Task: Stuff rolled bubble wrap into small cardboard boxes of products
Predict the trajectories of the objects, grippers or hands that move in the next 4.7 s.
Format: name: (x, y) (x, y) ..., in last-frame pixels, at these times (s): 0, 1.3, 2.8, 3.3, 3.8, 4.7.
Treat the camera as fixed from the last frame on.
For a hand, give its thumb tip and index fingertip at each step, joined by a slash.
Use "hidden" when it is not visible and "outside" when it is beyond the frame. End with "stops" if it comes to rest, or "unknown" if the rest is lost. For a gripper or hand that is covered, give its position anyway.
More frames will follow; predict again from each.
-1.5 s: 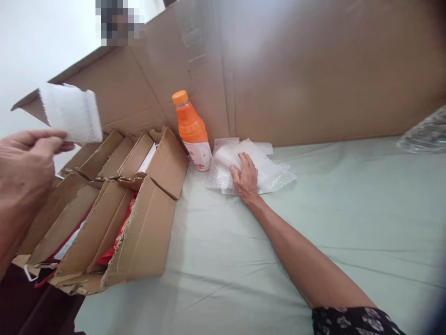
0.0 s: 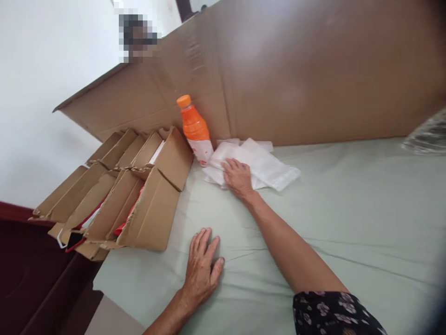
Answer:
cardboard box of red snack packets: (136, 212) hidden (249, 213) (233, 204) (236, 205) (238, 193)
bubble wrap sheet: (265, 164) (265, 164) (265, 164) (265, 164) (322, 278) (315, 291)
right hand: (224, 172)/(220, 164) (183, 250)/(180, 241) (318, 189)/(307, 186) outside/(352, 331) (328, 301)/(315, 279) (303, 267)/(301, 245)

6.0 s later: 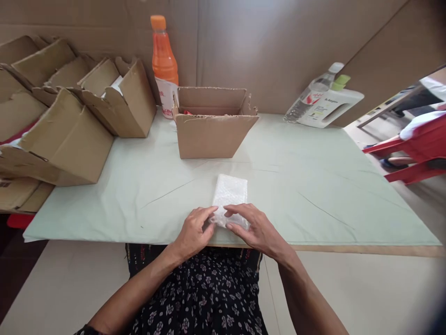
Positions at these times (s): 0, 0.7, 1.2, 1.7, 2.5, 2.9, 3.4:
bubble wrap sheet: (229, 199) (230, 204) (226, 206) (225, 225) (256, 87) (226, 129) (217, 132)
left hand: (213, 224)/(221, 208) (217, 226)/(223, 207) (215, 209)/(213, 192) (223, 222)/(217, 196) (192, 144)/(203, 137) (189, 142)/(199, 141) (192, 137)/(202, 135)
right hand: (229, 225)/(223, 210) (233, 227)/(223, 220) (232, 223)/(227, 213) (231, 231)/(229, 208) (257, 94)/(260, 88) (239, 125)/(233, 130) (227, 125)/(222, 132)

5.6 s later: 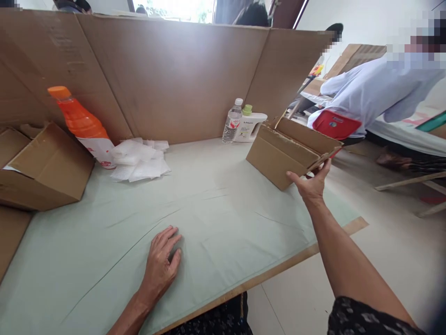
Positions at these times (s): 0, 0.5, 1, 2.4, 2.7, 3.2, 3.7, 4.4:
cardboard box of red snack packets: (291, 154) (272, 153) (248, 153) stops
cardboard box with white product carton: (45, 167) (45, 167) (45, 167) (28, 258) (49, 250) (137, 206) (154, 193) (144, 195)
left hand: (175, 247)/(182, 237) (175, 246)/(182, 237) (170, 243)/(175, 230) outside outside (104, 251)/(90, 231) (118, 235)/(113, 221) (118, 234)/(112, 221)

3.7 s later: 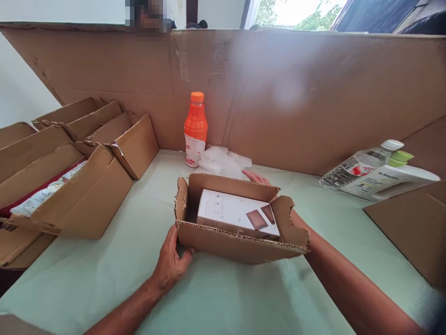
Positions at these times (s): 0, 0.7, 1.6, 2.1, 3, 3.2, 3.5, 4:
cardboard box with white product carton: (237, 221) (230, 222) (222, 198) stops
bubble wrap strip: hidden (317, 217) (328, 262) (300, 278) outside outside outside outside
left hand: (189, 246)/(188, 228) (190, 245)/(187, 227) (187, 228)/(185, 213) outside/(218, 320) outside/(228, 316) outside outside/(228, 325) outside
right hand: (244, 188)/(241, 174) (359, 239)/(360, 229) (291, 259)/(282, 239) (310, 332)/(299, 320) outside outside outside outside

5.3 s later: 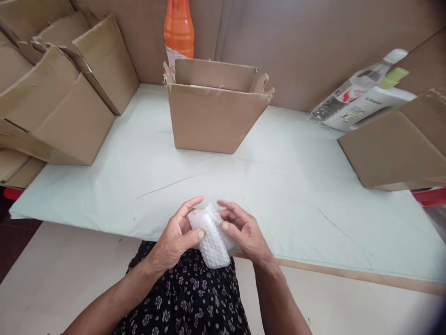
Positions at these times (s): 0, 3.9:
bubble wrap strip: (211, 235) (167, 140)
left hand: (205, 229)/(200, 199) (155, 180)/(148, 156)
right hand: (224, 223)/(219, 206) (275, 173)/(276, 162)

